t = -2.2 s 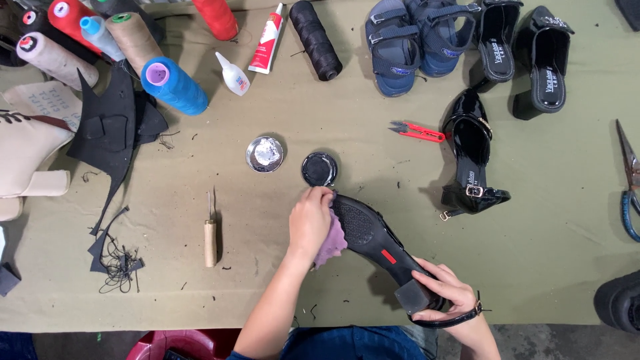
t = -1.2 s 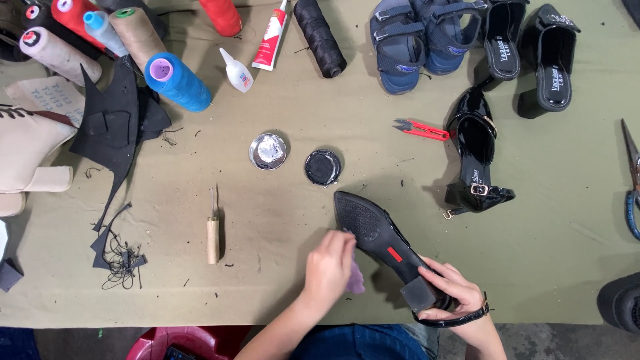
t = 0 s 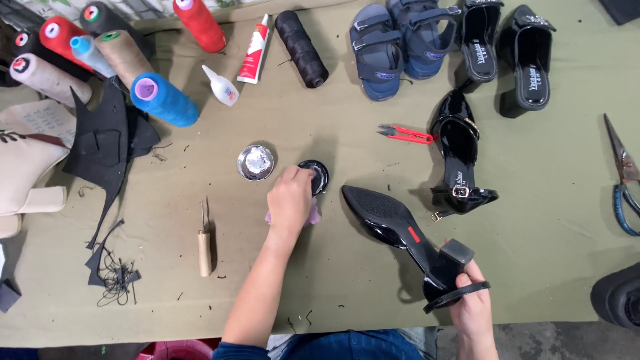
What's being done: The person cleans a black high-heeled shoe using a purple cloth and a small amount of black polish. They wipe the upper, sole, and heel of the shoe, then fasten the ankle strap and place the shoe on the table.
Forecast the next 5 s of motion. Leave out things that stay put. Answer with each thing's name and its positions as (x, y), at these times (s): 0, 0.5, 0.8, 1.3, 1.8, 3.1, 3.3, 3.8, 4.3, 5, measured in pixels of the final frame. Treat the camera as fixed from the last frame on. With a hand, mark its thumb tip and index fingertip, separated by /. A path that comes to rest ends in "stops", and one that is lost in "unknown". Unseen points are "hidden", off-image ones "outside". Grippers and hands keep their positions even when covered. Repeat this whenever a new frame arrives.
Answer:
black patent ankle-strap high-heeled shoe: (408, 240) (386, 238) (375, 231) (387, 239) (386, 237) (392, 234) (390, 234) (405, 243) (420, 233) (412, 232)
purple cloth: (312, 213) (376, 305) (376, 298) (351, 269) (344, 266) (371, 323) outside (269, 326) (341, 296) (389, 307)
left hand: (303, 183)/(309, 181) (393, 274)/(401, 274) (389, 258)/(395, 257) (354, 234)/(357, 224) (397, 284)/(406, 285) (393, 306)/(397, 311) outside (279, 298)/(287, 297) (400, 301)/(406, 302) (397, 289)/(399, 288)
right hand: (461, 274)/(451, 247) (406, 291)/(416, 247) (396, 300)/(403, 254) (439, 278)/(425, 244) (478, 274)/(424, 240) (436, 264)/(419, 237) (420, 265)/(416, 240) (423, 275)/(424, 259) (438, 293)/(433, 268) (421, 296)/(425, 273)

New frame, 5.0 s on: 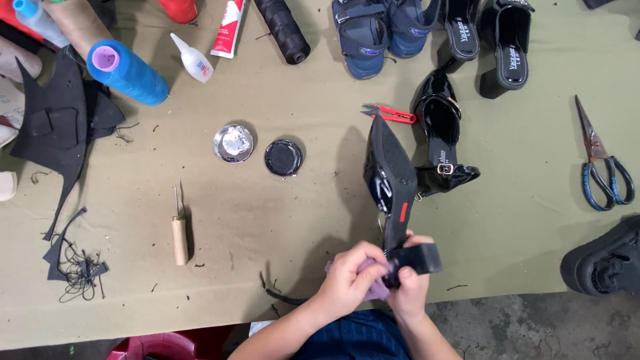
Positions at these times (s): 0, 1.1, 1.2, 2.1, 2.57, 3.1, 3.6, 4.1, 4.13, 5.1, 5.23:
black patent ankle-strap high-heeled shoe: (396, 208) (391, 204) (398, 204) (390, 206) (399, 203) (402, 202) (407, 209) (411, 206) (411, 205) (398, 206) (398, 206)
purple cloth: (374, 284) (365, 286) (365, 293) (368, 287) (372, 296) (377, 291) (298, 235) (277, 211) (278, 211) (363, 286) (367, 282)
left hand: (382, 265)/(384, 265) (386, 257)/(379, 224) (386, 266)/(380, 221) (383, 250)/(382, 222) (392, 269)/(386, 223) (398, 262)/(390, 231) (271, 192)/(270, 190) (276, 155)/(274, 157) (275, 155)/(274, 156) (395, 270)/(388, 266) (402, 259)/(386, 266)
right hand: (406, 271)/(409, 249) (404, 265)/(406, 243) (409, 264)/(413, 243) (400, 266)/(403, 243) (410, 261)/(412, 241) (416, 260)/(415, 239) (435, 239)/(416, 230) (454, 239)/(418, 226) (454, 239)/(418, 226) (417, 241)/(406, 239) (417, 242)/(405, 236)

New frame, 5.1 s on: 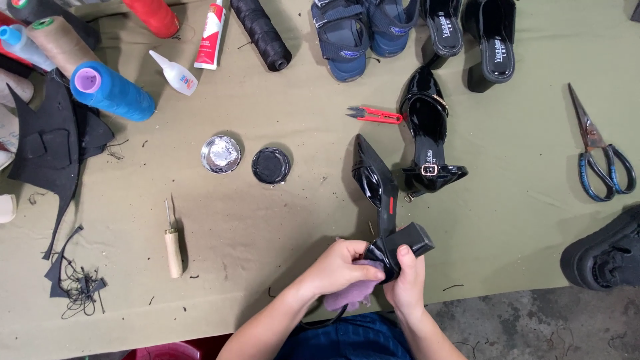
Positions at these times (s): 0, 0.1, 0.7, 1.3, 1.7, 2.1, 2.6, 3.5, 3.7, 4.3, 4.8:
black patent ankle-strap high-heeled shoe: (386, 210) (386, 210) (387, 211) (393, 217) (393, 214) (392, 216) (392, 216) (390, 215) (391, 213) (395, 203) (366, 182)
purple cloth: (352, 293) (355, 290) (357, 301) (318, 262) (277, 237) (274, 221) (272, 222) (259, 227) (255, 231) (249, 235) (244, 233)
left hand: (383, 276)/(377, 271) (389, 265)/(374, 272) (389, 278)/(396, 263) (312, 211)/(317, 214) (262, 199)/(268, 192) (270, 172)/(269, 169) (272, 185)/(273, 173) (242, 185)/(250, 180) (238, 194)/(244, 188) (257, 226)/(263, 221) (244, 215)/(253, 203)
right hand: (405, 246)/(396, 243) (406, 247)/(395, 240) (419, 244)/(399, 237) (429, 239)/(405, 230) (430, 238)/(408, 231) (426, 239)/(405, 231) (425, 238)/(406, 231) (425, 237)/(404, 231) (425, 238)/(405, 230) (422, 234)/(412, 224) (372, 223)/(380, 213)

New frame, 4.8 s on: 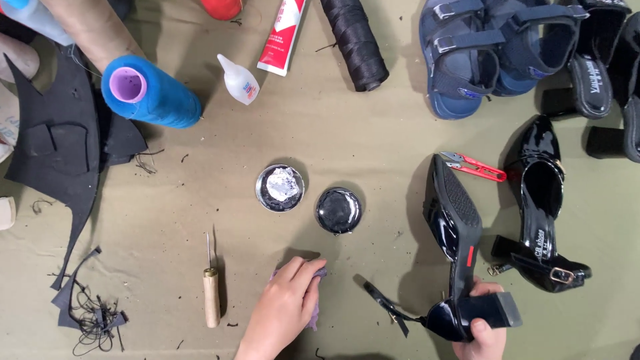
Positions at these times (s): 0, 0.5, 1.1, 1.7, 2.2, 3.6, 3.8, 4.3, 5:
black patent ankle-strap high-heeled shoe: (462, 258) (461, 255) (464, 257) (464, 256) (484, 268) (474, 280) (474, 277) stops
purple cloth: (313, 305) (283, 261) (284, 253) (319, 271) (335, 338) (457, 330) (451, 338) (458, 338) (469, 329)
left hand: (313, 280)/(323, 264) (323, 229)/(344, 223) (333, 231)/(349, 230) (330, 229)/(336, 222) (344, 279)/(346, 266) outside outside outside outside
right hand: (477, 324)/(473, 299) (476, 319)/(472, 295) (478, 318)/(474, 297) (479, 317)/(474, 295) (531, 308)/(499, 289) (524, 310)/(476, 296) (525, 308)/(478, 291) (529, 302)/(486, 290) (522, 306)/(477, 290)

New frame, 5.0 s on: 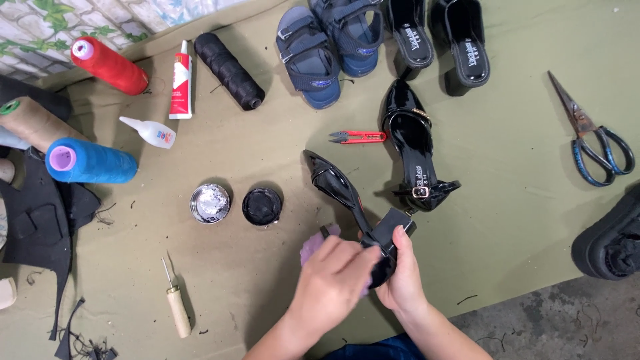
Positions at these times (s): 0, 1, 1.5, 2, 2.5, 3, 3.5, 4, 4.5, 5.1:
black patent ankle-strap high-heeled shoe: (360, 217) (359, 219) (354, 217) (349, 218) (359, 219) (357, 222) (342, 229) (364, 209) (347, 266) (337, 275)
purple cloth: (314, 245) (317, 260) (313, 272) (309, 266) (316, 265) (327, 265) (289, 284) outside outside (282, 339)
left hand: (366, 259)/(375, 254) (365, 280)/(365, 266) (375, 286)/(379, 275) (365, 277)/(369, 265) (363, 287)/(373, 280) (323, 230)/(327, 223) (360, 308)/(361, 303) (265, 346)/(269, 333) (341, 329)/(348, 323) outside
right hand: (402, 228)/(370, 229) (399, 228)/(371, 228) (395, 235)/(363, 233) (387, 243)/(363, 238) (405, 228)/(365, 231) (402, 230)/(356, 235) (385, 234)/(342, 232) (351, 230)/(360, 212) (376, 335)/(354, 290) (393, 349)/(356, 303)

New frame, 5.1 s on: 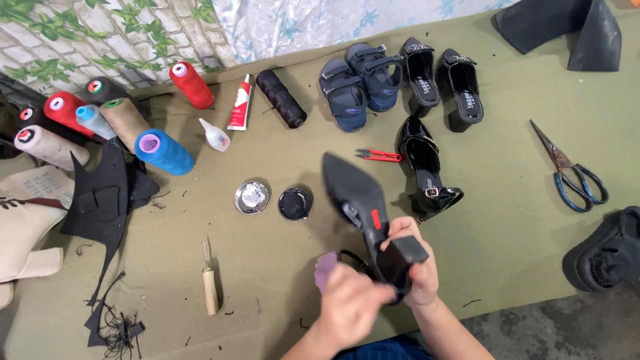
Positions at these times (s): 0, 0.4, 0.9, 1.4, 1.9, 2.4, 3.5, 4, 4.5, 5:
black patent ankle-strap high-heeled shoe: (372, 222) (394, 231) (374, 203) (376, 212) (394, 224) (391, 240) (381, 220) (380, 236) (404, 244) (382, 258)
purple cloth: (326, 270) (361, 293) (337, 250) (320, 247) (383, 250) (378, 282) (345, 222) (370, 255) (275, 345) (297, 329)
left hand: (377, 293)/(393, 295) (352, 281)/(364, 278) (323, 234)/(329, 230) (393, 242)/(409, 237) (373, 203)/(385, 201) (363, 221)/(376, 218) (389, 235)/(393, 236) (363, 225)/(378, 223) (243, 288)/(244, 293) (296, 281)/(297, 269)
right hand: (416, 267)/(384, 251) (434, 218)/(407, 215) (409, 226)/(401, 208) (416, 246)/(410, 226) (418, 252)/(408, 232) (421, 266)/(413, 244) (398, 232)/(398, 217) (396, 241)/(393, 224) (431, 247)/(434, 219) (405, 280)/(401, 270)

